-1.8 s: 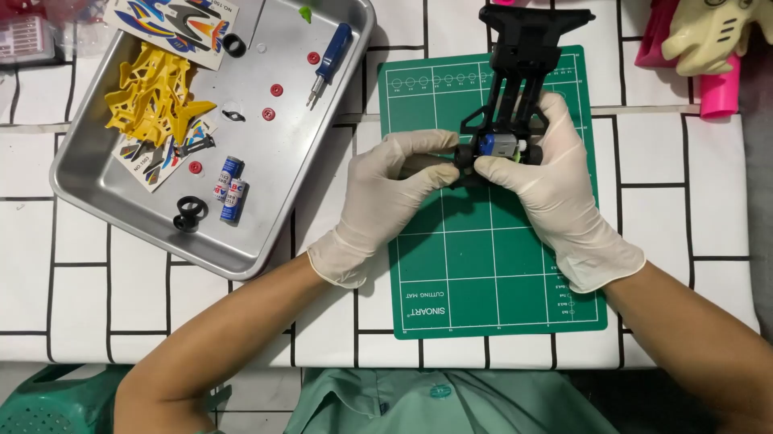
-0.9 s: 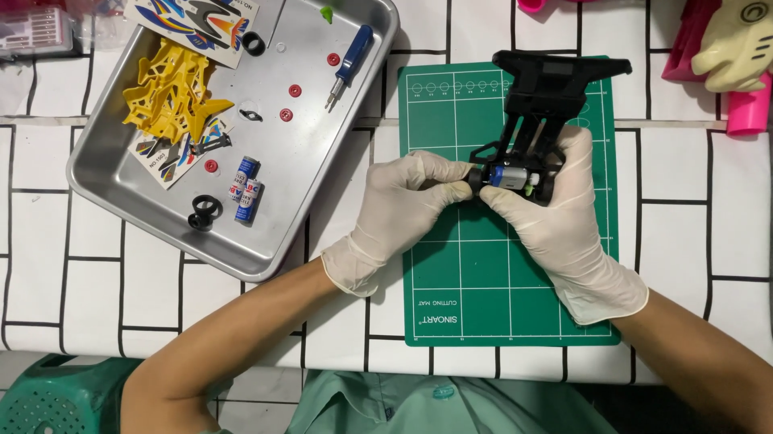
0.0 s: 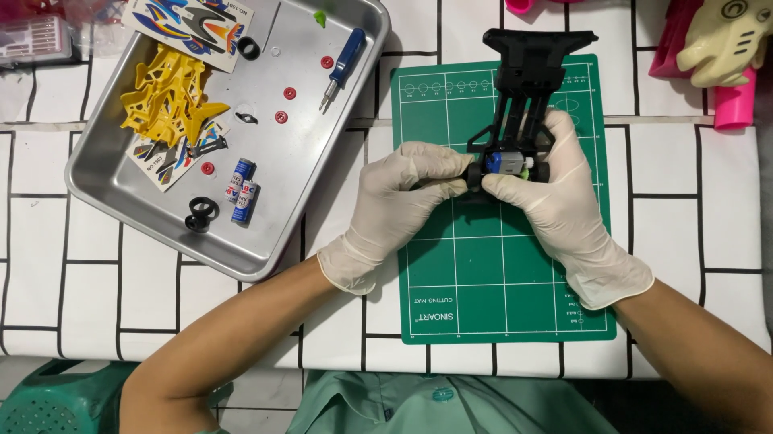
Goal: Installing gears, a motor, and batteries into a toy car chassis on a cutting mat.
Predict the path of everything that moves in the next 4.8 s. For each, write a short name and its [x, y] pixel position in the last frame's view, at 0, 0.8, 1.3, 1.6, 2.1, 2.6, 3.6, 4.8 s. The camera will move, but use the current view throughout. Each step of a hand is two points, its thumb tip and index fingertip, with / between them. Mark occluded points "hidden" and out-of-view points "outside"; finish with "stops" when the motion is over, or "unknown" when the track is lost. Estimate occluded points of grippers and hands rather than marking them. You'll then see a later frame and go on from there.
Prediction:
black toy car chassis with motor: [521, 113] [523, 118] [523, 117] [523, 116] [526, 109] [525, 108] [498, 147] [496, 151]
left hand: [470, 183]/[466, 160] [465, 185]/[462, 166] [464, 185]/[461, 167] [464, 186]/[462, 171] [466, 181]/[463, 160] [468, 184]/[464, 168] [473, 198]/[451, 193] [246, 9]/[244, 1]
right hand: [477, 182]/[514, 130] [474, 184]/[514, 134] [470, 187]/[514, 132] [469, 187]/[512, 133] [471, 182]/[513, 130] [491, 172]/[518, 118] [508, 147]/[515, 128] [561, 120]/[552, 115]

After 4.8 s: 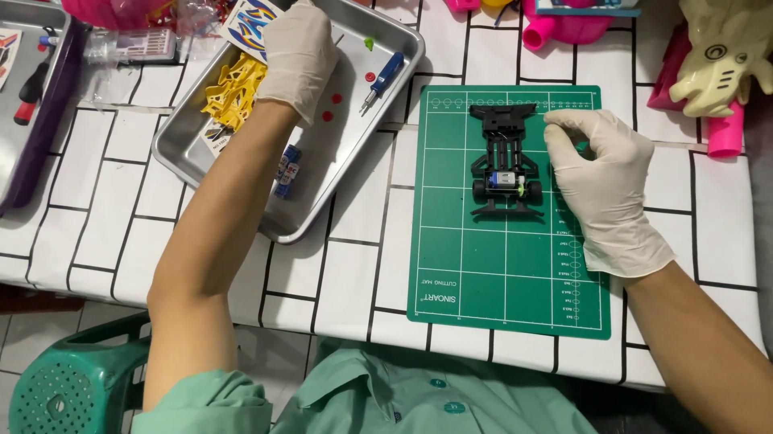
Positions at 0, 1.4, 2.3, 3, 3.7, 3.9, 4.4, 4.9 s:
black wheel hub: hidden hidden [238, 165] [478, 135] [478, 157] [479, 161] [478, 165] [483, 175]
thin metal axle: [337, 41] [538, 146] [559, 120] [505, 134] [494, 164] [492, 166] [492, 170] [497, 176]
left hand: [309, 32]/[309, 27] [293, 136]/[297, 135] [235, 176]/[237, 138] [481, 149]/[486, 120] [475, 167]/[480, 143] [475, 170]/[480, 146] [477, 171]/[476, 149] [484, 185]/[480, 159]
right hand: [556, 123]/[548, 118] [554, 136]/[555, 134] [556, 129]/[548, 121] [528, 142]/[523, 138] [501, 167]/[496, 162] [499, 170]/[495, 163] [503, 173]/[491, 177] [506, 176]/[494, 192]

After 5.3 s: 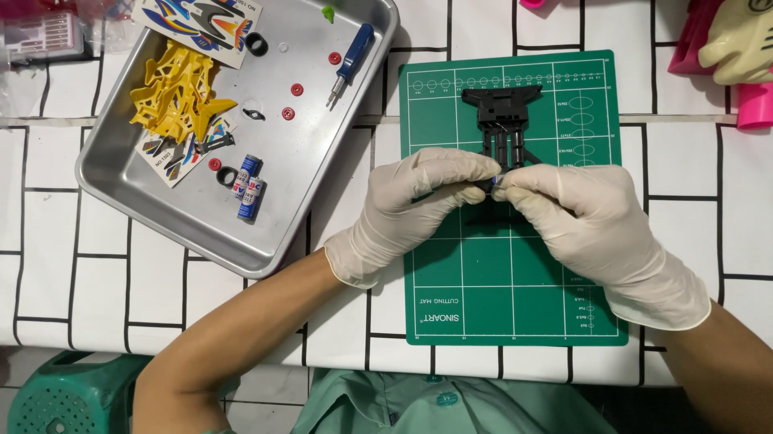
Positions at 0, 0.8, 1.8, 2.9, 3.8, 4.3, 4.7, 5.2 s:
black wheel hub: [486, 184] [484, 186] [484, 186] [482, 195] [489, 190] [495, 205] [493, 201] [498, 198]
left hand: [485, 195]/[478, 170] [486, 206]/[482, 174] [483, 205]/[484, 171] [483, 222]/[486, 183] [484, 206]/[485, 174] [483, 200]/[499, 191] [477, 198]/[497, 190] [498, 176]/[481, 219]
right hand: [509, 194]/[504, 187] [511, 194]/[502, 189] [510, 183]/[507, 182] [504, 195]/[501, 193] [505, 195]/[503, 197] [509, 200]/[495, 216] [502, 203]/[506, 205] [492, 213]/[505, 195]

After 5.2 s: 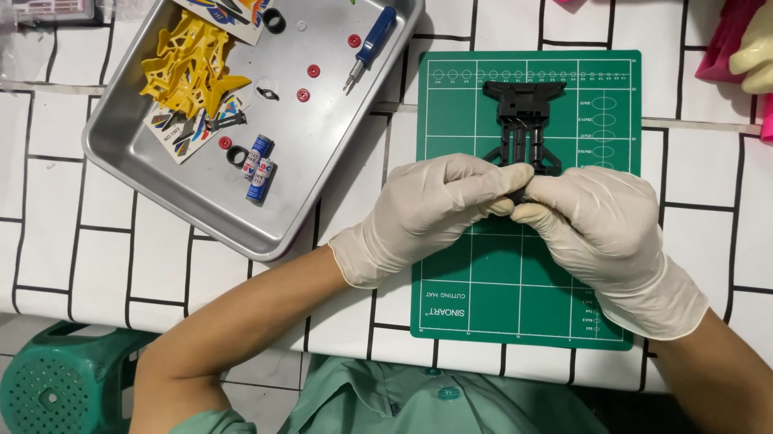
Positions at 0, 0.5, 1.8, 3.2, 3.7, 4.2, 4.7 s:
black wheel hub: [518, 194] [544, 178] [545, 160] [518, 187] [518, 191] [513, 194] [510, 199]
black rubber tire: [238, 156] hidden [452, 168] [511, 183] [509, 191] [506, 194] [503, 199]
left hand: [521, 172]/[498, 215] [357, 103]/[341, 93] [453, 169]/[479, 155] [505, 206]/[512, 163] [504, 212]/[513, 167] [501, 218]/[506, 176] [500, 227]/[503, 180]
right hand: [511, 210]/[525, 192] [550, 174]/[552, 172] [555, 158]/[558, 157] [523, 192]/[526, 186] [521, 197]/[530, 197] [520, 200]/[525, 196] [515, 202]/[522, 206]

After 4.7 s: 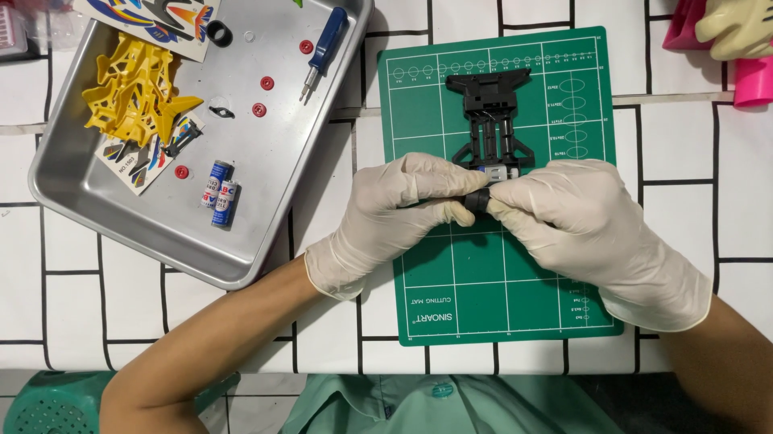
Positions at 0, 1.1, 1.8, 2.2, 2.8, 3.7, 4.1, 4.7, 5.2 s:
black wheel hub: [482, 200] [478, 192] [477, 201] [475, 203] [477, 197] [475, 216] stops
black rubber tire: [475, 201] [472, 192] [473, 202] [471, 204] [474, 197] [474, 216] stops
left hand: [475, 230]/[471, 183] [469, 211]/[462, 177] [472, 217]/[463, 184] [451, 204]/[468, 185] [469, 215]/[467, 170] [464, 216]/[474, 195] stops
right hand: [488, 202]/[496, 206] [485, 188]/[495, 198] [491, 191]/[496, 207] [481, 193]/[495, 209] [492, 192]/[490, 195] [487, 208]/[490, 213] [485, 208]/[491, 218] [484, 206]/[499, 224] [482, 208]/[499, 226]

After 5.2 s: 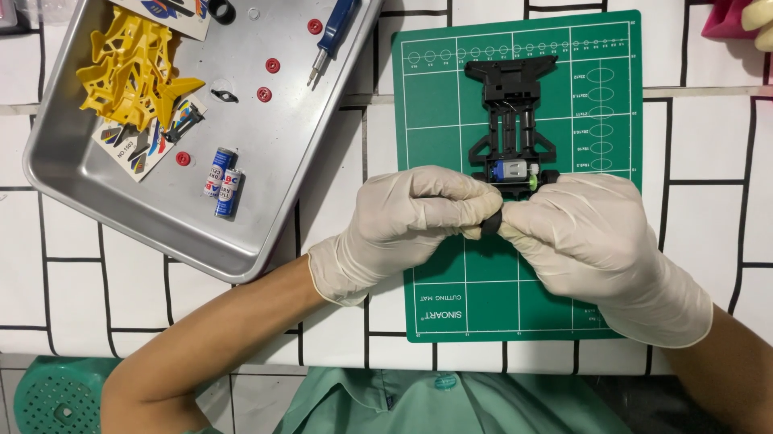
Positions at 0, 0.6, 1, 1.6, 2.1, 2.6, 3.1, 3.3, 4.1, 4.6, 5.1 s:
black wheel hub: [492, 222] [493, 217] [496, 192] [491, 208] [499, 206] [498, 201] [495, 206] [499, 202] [501, 203] [497, 183] [495, 183]
black rubber tire: [490, 223] [492, 218] [496, 192] [491, 208] [499, 206] [498, 201] [495, 206] [499, 202] [501, 203] [495, 183] [494, 183]
left hand: [482, 213]/[496, 198] [476, 224]/[499, 204] [481, 208]/[484, 177] [480, 215]/[488, 194] [486, 218]/[497, 181] [490, 218]/[499, 186] [485, 217]/[494, 192] [492, 216]/[499, 184] [493, 220]/[495, 188] [486, 204]/[491, 165] [490, 206]/[498, 157]
right hand: [501, 210]/[518, 230] [499, 213]/[509, 218] [504, 193]/[509, 186] [496, 203]/[503, 215] [505, 207]/[510, 203] [506, 200]/[513, 209] [506, 196]/[511, 215] [515, 193]/[513, 216] [513, 199]/[516, 205] [519, 185]/[517, 179] [520, 180]/[518, 182]

